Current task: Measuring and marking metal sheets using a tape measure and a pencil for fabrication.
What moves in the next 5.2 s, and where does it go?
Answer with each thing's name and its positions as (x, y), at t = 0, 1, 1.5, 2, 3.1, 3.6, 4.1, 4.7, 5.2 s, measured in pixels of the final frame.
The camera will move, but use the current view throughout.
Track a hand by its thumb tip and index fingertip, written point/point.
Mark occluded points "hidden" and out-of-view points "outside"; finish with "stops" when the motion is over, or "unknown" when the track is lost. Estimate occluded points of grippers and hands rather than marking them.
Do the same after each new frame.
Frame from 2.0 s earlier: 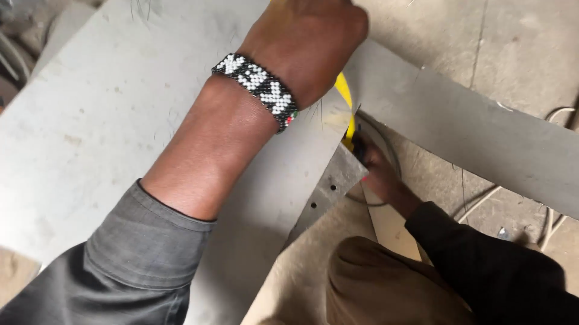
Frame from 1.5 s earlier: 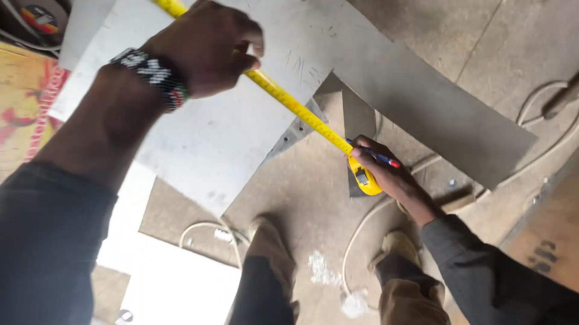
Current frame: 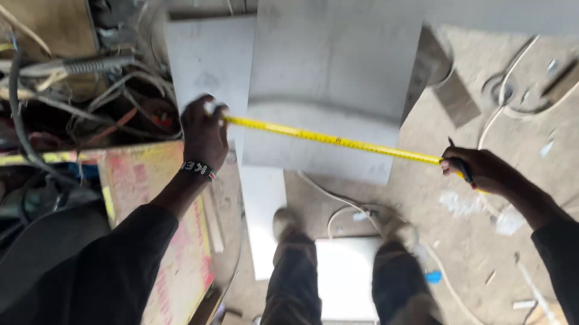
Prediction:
yellow tape measure: (337, 141) (308, 163) (313, 160) (289, 171) (275, 165) (280, 195) (333, 192) (291, 173) (289, 177)
blue pencil with red end: (462, 163) (436, 190) (405, 188) (326, 185) (307, 178) (323, 205) (399, 203) (315, 169) (316, 173)
left hand: (222, 125)/(226, 109) (240, 161)/(249, 160) (243, 155)/(241, 157) (244, 163)/(244, 164) (222, 170)/(223, 160) (237, 182)/(239, 183) (275, 194)/(274, 195) (236, 171)/(233, 164) (236, 176)/(237, 171)
right hand: (445, 166)/(445, 170) (417, 189)/(417, 193) (397, 171)/(386, 168) (316, 182)/(314, 171) (295, 181)/(298, 181) (310, 205)/(310, 200) (372, 182)/(374, 175) (301, 170)/(303, 169) (304, 173)/(304, 170)

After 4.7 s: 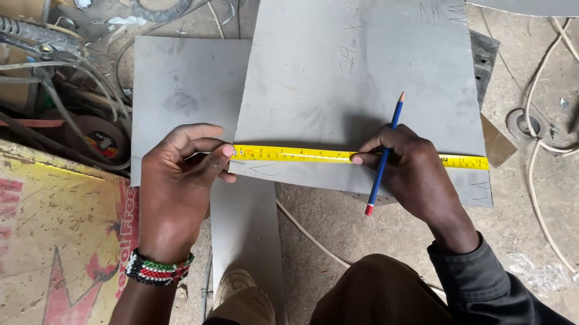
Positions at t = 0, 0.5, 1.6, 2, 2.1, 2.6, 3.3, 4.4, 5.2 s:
yellow tape measure: (344, 157) (340, 163) (313, 155) (359, 164) (353, 163) (334, 167) stops
blue pencil with red end: (385, 153) (386, 162) (338, 151) (333, 163) (329, 165) (312, 159) (315, 150) (318, 157) (320, 154)
left hand: (230, 149)/(225, 137) (230, 158)/(232, 151) (229, 149)/(245, 148) stops
right hand: (355, 161)/(360, 157) (360, 167)/(360, 162) (306, 133)/(282, 121) (275, 142)/(266, 147) (268, 149)/(262, 156) (252, 150)/(248, 158) (252, 146)/(245, 157) (258, 152)/(254, 158) (260, 153)/(255, 168)

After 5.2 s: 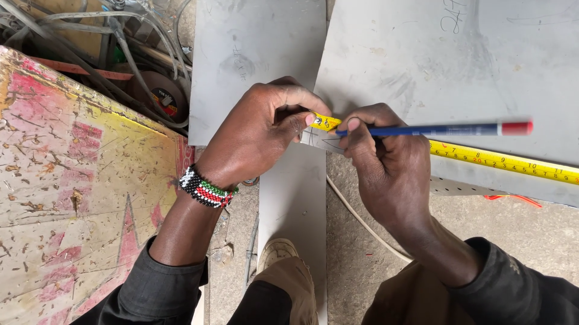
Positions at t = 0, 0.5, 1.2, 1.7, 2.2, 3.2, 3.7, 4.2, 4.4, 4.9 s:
yellow tape measure: (445, 150) (453, 151) (377, 133) (364, 128) (382, 130) (351, 120) (352, 120) (390, 134) (416, 144) (362, 126)
blue pencil with red end: (430, 130) (436, 122) (486, 152) (413, 156) (436, 162) (388, 161) (391, 161) (419, 168) (457, 178) (380, 158)
left hand: (313, 117)/(331, 117) (310, 116)/(330, 117) (317, 112)/(332, 118) (313, 122)/(333, 114) (286, 106)/(314, 105) (310, 109)/(326, 112) (311, 109)/(330, 112) (300, 116)/(326, 116) stops
right hand: (351, 123)/(341, 140) (361, 115)/(347, 131) (393, 115)/(375, 118) (372, 134)/(369, 126) (385, 143)/(384, 126) (362, 129)/(364, 126) (363, 129)/(364, 124) (413, 144)/(397, 129) (446, 159)/(439, 146) (371, 134)/(378, 130)

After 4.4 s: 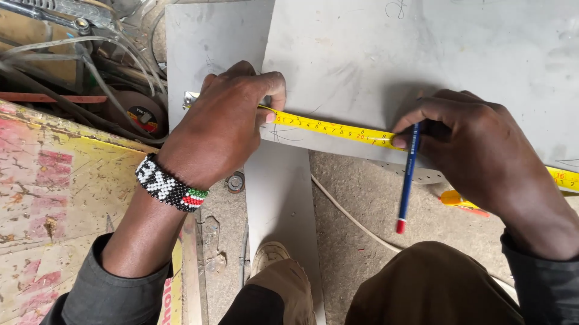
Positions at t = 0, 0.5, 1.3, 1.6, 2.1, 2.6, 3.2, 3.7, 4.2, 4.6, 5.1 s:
yellow tape measure: (366, 135) (312, 123) (312, 122) (311, 122) (319, 125) (356, 134) (377, 138) (381, 135) (372, 133) (366, 135) (366, 135)
blue pencil with red end: (412, 165) (334, 153) (342, 151) (342, 152) (344, 154) (386, 163) (480, 177) (511, 168) (470, 162) stops
left hand: (249, 119)/(271, 120) (252, 118)/(273, 116) (257, 112)/(274, 114) (257, 112)/(275, 113) (290, 125)/(303, 126) (278, 125)/(306, 135) (286, 125)/(306, 134) (293, 129)/(309, 133) (300, 127)/(307, 132) (265, 127)/(304, 125) (250, 114)/(278, 134)
right hand: (399, 146)/(391, 134) (323, 129)/(327, 125) (319, 126)/(320, 127) (319, 127)/(320, 127) (326, 129)/(323, 125) (366, 143)/(365, 136) (450, 166)/(457, 155) (482, 148)/(478, 146) (441, 145)/(458, 137) (439, 147)/(453, 144) (441, 148)/(454, 143)

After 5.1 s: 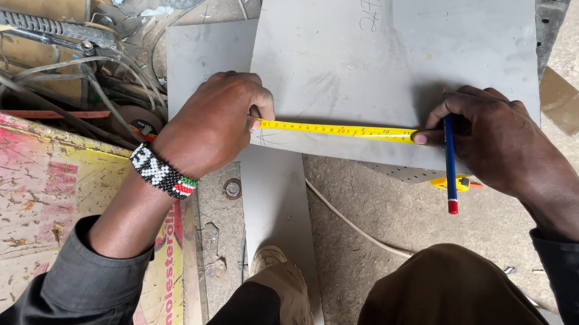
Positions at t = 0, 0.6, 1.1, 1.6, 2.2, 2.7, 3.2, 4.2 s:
yellow tape measure: (348, 131) (347, 129) (345, 130) (343, 131) (328, 129) (317, 127) (317, 125) (321, 125)
blue pencil with red end: (450, 152) (449, 154) (451, 155) (453, 154) (378, 143) (365, 141) (366, 140) (362, 143)
left hand: (240, 116)/(266, 133) (242, 114)/(261, 131) (245, 113)/(263, 129) (237, 113)/(261, 130) (241, 115)/(265, 130) (241, 115)/(263, 131) (241, 110)/(267, 127) (298, 115)/(313, 123)
right hand: (419, 141)/(431, 136) (417, 138)/(427, 138) (414, 141)/(426, 141) (413, 147)/(428, 141) (339, 134)/(362, 128) (330, 130)/(357, 125) (330, 129)/(358, 123) (325, 129)/(354, 119)

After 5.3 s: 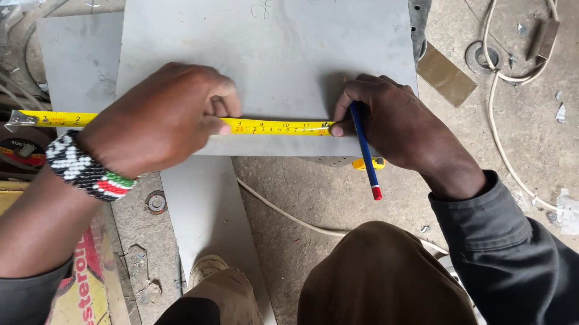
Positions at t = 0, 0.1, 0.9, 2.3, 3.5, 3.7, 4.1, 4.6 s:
yellow tape measure: (262, 127) (296, 126) (336, 127) (339, 125) stops
blue pencil with red end: (364, 144) (363, 142) (484, 134) (465, 128) (466, 124) (464, 124) (462, 126) (481, 129)
left hand: (226, 122)/(231, 128) (287, 121)/(280, 125) (317, 124)/(317, 129) (311, 117)/(323, 128) (307, 114)/(320, 132) (307, 116)/(322, 130) (314, 120)/(322, 129) (321, 126)/(320, 128)
right hand: (335, 128)/(337, 126) (334, 129)/(338, 123) (400, 121)/(388, 126) (387, 119)/(377, 131) (386, 118)/(376, 131) (385, 117)/(376, 131) (381, 120)/(369, 137) (397, 119)/(386, 131)

